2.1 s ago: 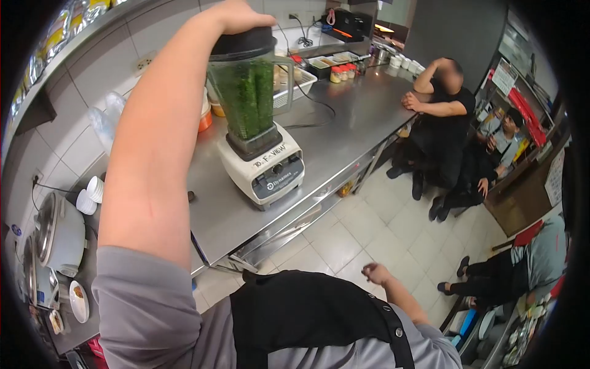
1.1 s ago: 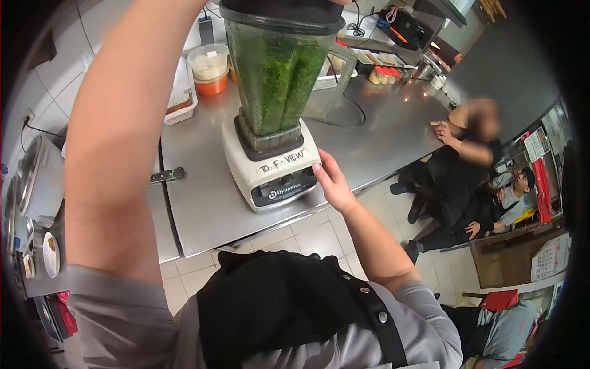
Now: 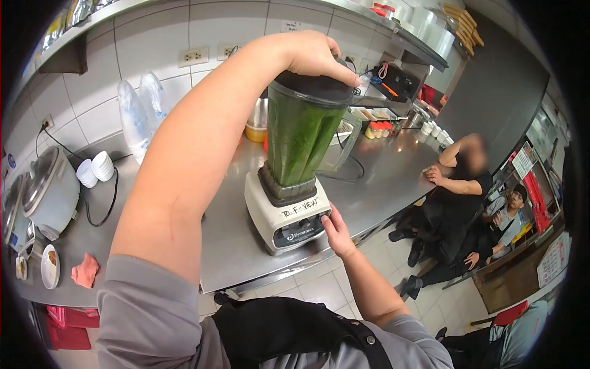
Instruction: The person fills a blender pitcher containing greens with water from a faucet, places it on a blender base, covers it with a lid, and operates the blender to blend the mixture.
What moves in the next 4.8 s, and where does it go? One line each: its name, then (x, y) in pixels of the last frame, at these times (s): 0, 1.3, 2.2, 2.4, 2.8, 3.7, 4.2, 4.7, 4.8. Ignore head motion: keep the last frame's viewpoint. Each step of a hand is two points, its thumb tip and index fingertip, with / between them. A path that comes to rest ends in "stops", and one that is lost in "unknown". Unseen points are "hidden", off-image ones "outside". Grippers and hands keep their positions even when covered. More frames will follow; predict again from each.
black blender lid: (313, 87) (311, 87) (311, 87) (311, 88) (312, 87) (319, 87) (328, 87) stops
left hand: (357, 88)/(333, 57) (355, 84)/(326, 58) (354, 84)/(329, 56) (353, 83)/(329, 58) (352, 83)/(330, 60) (351, 79)/(335, 58) (348, 72)/(338, 54) stops
right hand: (324, 217)/(326, 200) (325, 219)/(326, 200) (326, 220)/(326, 200) (326, 220)/(326, 200) (327, 218)/(326, 200) (322, 214)/(326, 197) (322, 219)/(332, 198) (352, 226)/(353, 216) (363, 231)/(358, 223)

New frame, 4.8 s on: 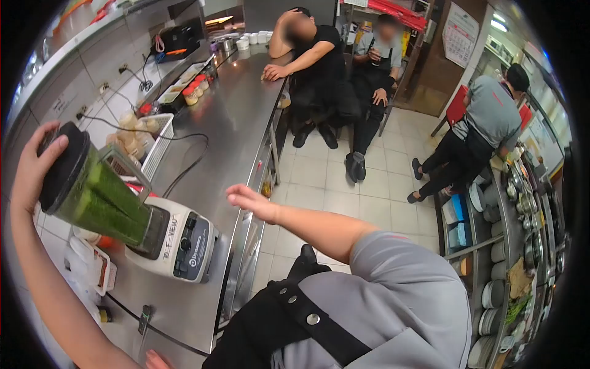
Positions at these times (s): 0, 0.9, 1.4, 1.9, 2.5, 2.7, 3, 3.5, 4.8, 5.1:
right hand: (230, 199)/(227, 191) (267, 222)/(253, 185) (293, 241)/(281, 201) (386, 253)/(392, 216) (495, 254)/(509, 236) (505, 255)/(518, 238) (511, 249)/(520, 234) (519, 234)/(526, 223) (525, 232)/(531, 219) (524, 232)/(531, 218)

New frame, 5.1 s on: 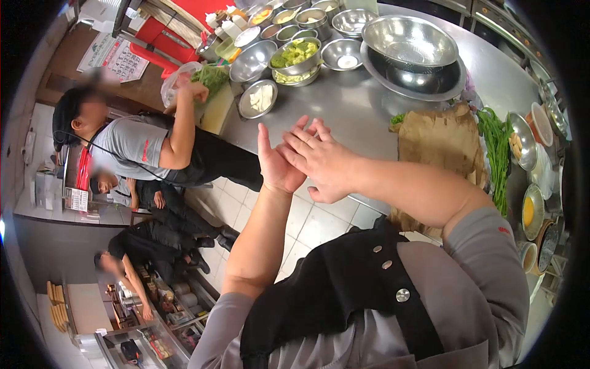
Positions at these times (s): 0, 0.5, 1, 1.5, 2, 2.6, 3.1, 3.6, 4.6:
left hand: (257, 127)/(309, 118) (278, 119)/(308, 126) (325, 119)/(332, 119) (286, 159)/(289, 164) (245, 214)/(245, 212) (216, 325)/(223, 325) outside outside outside
right hand: (313, 186)/(287, 146) (306, 181)/(288, 142) (308, 177)/(301, 127) (290, 219)/(268, 174) (263, 260)/(225, 235) (251, 342)/(220, 336) outside outside outside

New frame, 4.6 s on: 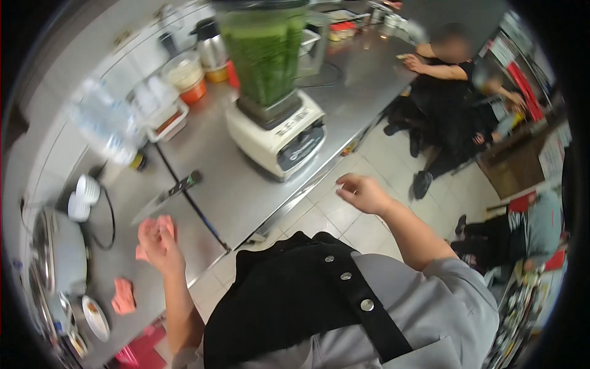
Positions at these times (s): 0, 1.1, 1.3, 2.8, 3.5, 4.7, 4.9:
left hand: (164, 228)/(151, 220) (391, 182)/(390, 170) (397, 179)/(400, 162) outside outside unknown
right hand: (339, 195)/(339, 186) (363, 189)/(361, 185) (373, 224)/(376, 221) (320, 119)/(323, 111) (320, 121)/(321, 109) unknown

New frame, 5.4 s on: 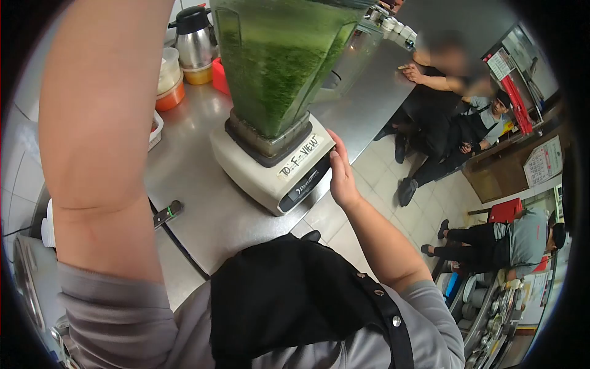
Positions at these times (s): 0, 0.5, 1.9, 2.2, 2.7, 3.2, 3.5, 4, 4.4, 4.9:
left hand: (399, 16)/outside outside outside outside outside outside outside outside stops

